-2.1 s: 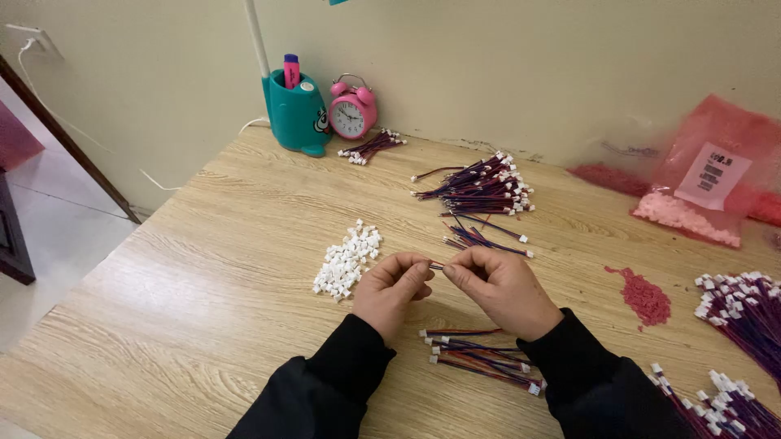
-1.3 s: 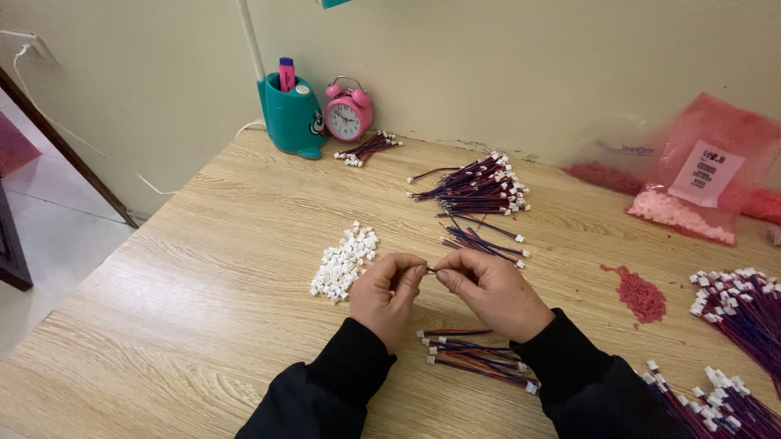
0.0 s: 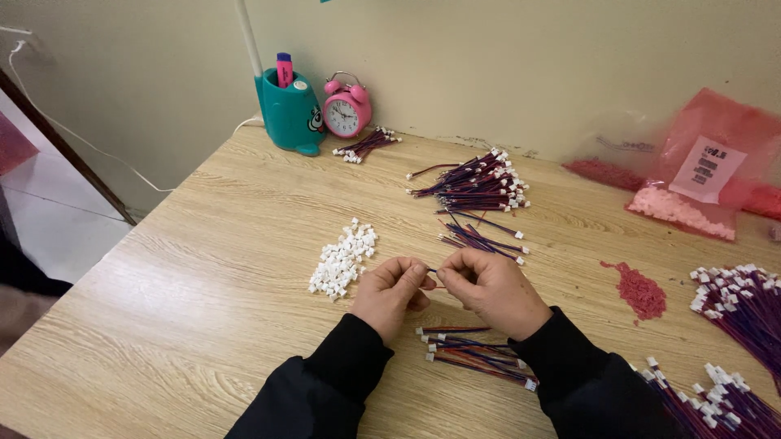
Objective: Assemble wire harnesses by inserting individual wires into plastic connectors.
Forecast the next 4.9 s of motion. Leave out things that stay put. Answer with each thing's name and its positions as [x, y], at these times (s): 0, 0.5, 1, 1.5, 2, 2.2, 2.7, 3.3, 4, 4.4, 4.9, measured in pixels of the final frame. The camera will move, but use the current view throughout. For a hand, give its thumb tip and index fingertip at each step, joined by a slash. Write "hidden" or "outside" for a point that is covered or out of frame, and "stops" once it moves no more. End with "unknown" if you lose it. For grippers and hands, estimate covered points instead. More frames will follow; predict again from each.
small white plastic connector: hidden hidden hidden hidden hidden hidden [377, 287] [390, 283] [419, 271] stops
left hand: [422, 265]/[427, 270] [420, 263]/[427, 271] [423, 264]/[426, 267] [420, 265]/[424, 270] [421, 267]/[426, 272] [424, 270]/[426, 274] [370, 261]/[366, 258] [389, 283]/[385, 278] [410, 263]/[422, 264] [414, 265]/[423, 269] [417, 266]/[426, 268]

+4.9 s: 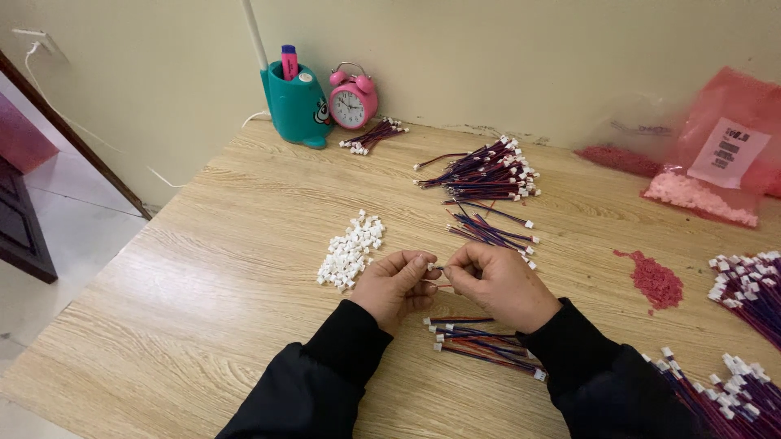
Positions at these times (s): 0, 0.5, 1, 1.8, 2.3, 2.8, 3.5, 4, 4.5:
red and blue wire pair with white plug: [445, 274] [446, 275] [446, 277] [442, 275] [444, 275] [436, 265] [435, 254] [435, 257] [437, 260]
small white plastic connector: [432, 266] [434, 266] [436, 267] [436, 268] [437, 269] [430, 258] [420, 253] [423, 256] [426, 260]
left hand: [425, 257]/[434, 259] [428, 260]/[433, 260] [429, 262]/[434, 261] [431, 261]/[434, 262] [432, 263]/[435, 262] [424, 254]/[430, 253] [412, 247]/[420, 248] [417, 250]/[423, 251] [419, 253]/[420, 249]
right hand: [449, 273]/[449, 278] [449, 273]/[450, 276] [448, 273]/[450, 278] [444, 271]/[443, 276] [449, 268]/[448, 273] [438, 256]/[432, 256] [433, 268]/[433, 268] [436, 262]/[440, 264] [440, 259]/[440, 263]

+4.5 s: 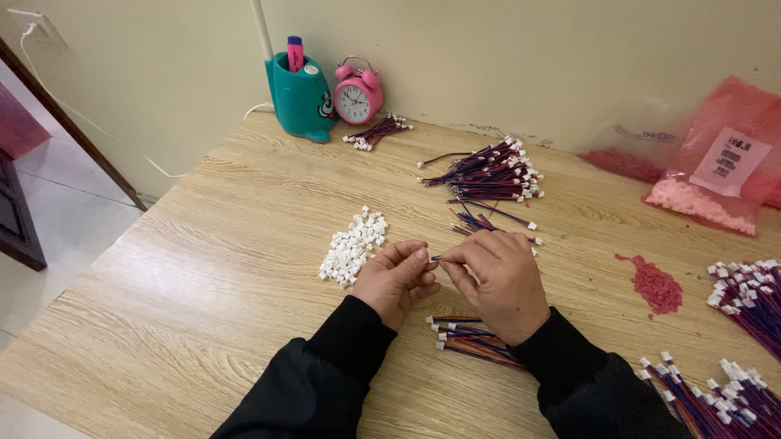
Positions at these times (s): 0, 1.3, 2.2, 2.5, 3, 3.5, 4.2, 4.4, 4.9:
red and blue wire pair with white plug: [443, 260] [451, 264] [479, 317] stops
small white plastic connector: [431, 259] [435, 264] [439, 317] stops
red and blue wire pair with white plug: hidden hidden [500, 240] [519, 237] [460, 268] [466, 263] [453, 273] [454, 273] [455, 264]
left hand: [424, 251]/[424, 248] [430, 258]/[431, 248] [449, 282]/[453, 272] [438, 266]/[441, 255] [462, 268]/[456, 241] [441, 264]/[443, 265] [443, 274]/[447, 274] [441, 275]/[446, 274] [438, 265]/[441, 264]
right hand: [447, 258]/[447, 262] [453, 260]/[454, 260] [501, 256]/[510, 257] [522, 225]/[520, 242] [469, 270]/[466, 268] [487, 263]/[481, 258] [455, 275]/[453, 278] [461, 274]/[459, 277] [468, 264]/[465, 270]

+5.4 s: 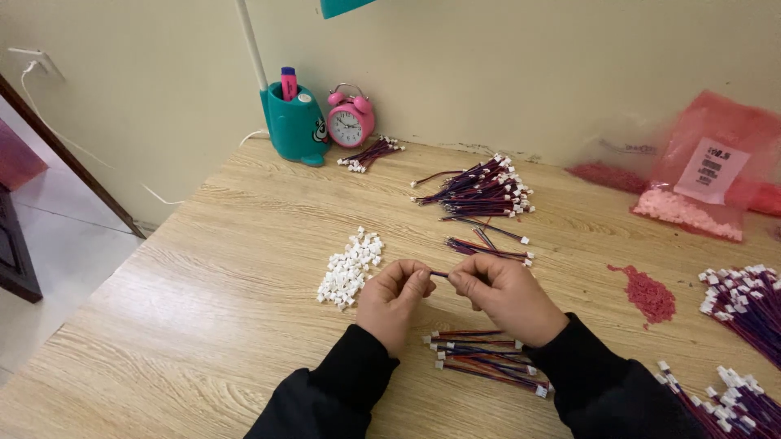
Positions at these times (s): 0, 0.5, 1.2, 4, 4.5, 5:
red and blue wire pair with white plug: [443, 274] [442, 274] [438, 278] [532, 405] [510, 357] [475, 281]
right hand: [454, 277]/[451, 281] [449, 277]/[453, 284] [444, 279]/[445, 285] [543, 412]/[534, 400] [515, 360]/[515, 360] [480, 280]/[477, 276]

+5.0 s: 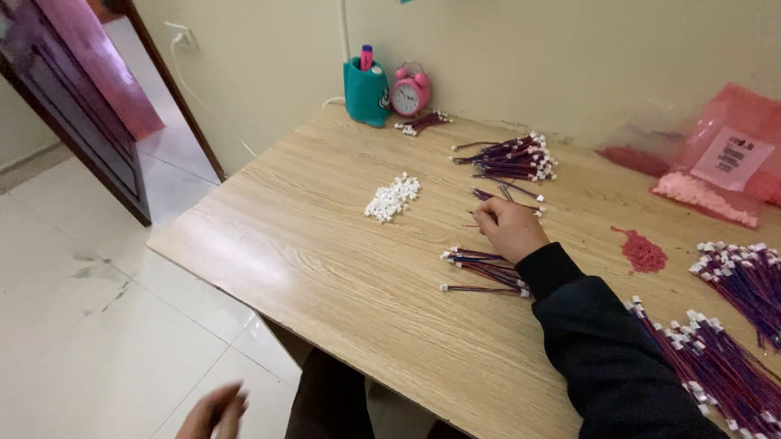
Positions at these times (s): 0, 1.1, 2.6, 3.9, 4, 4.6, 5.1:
red and blue wire pair with white plug: [475, 218] [450, 227] [427, 230] [430, 241] stops
small white plastic connector: hidden hidden hidden hidden hidden [376, 230] [393, 227]
left hand: [251, 406]/[243, 381] [416, 241]/[421, 226] [418, 230]/[423, 234] [356, 226]/[358, 222] [365, 231]/[367, 223] [369, 227]/[374, 222] [384, 236]/[382, 231]
right hand: [478, 216]/[478, 216] [454, 223]/[453, 224] [430, 229]/[428, 234] [435, 239]/[434, 241] stops

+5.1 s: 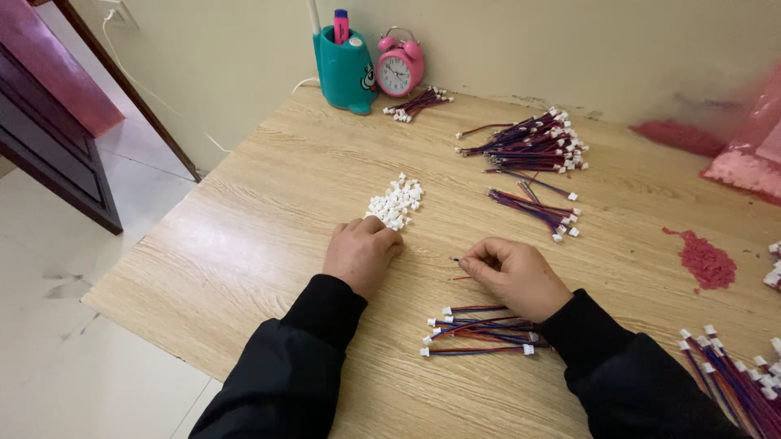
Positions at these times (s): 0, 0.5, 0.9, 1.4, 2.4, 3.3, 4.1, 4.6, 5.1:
small white plastic connector: [415, 242] [441, 240] [444, 251] [450, 256] stops
left hand: [400, 250]/[397, 243] [437, 230]/[440, 231] [438, 246]/[447, 242] [443, 252]/[453, 248] stops

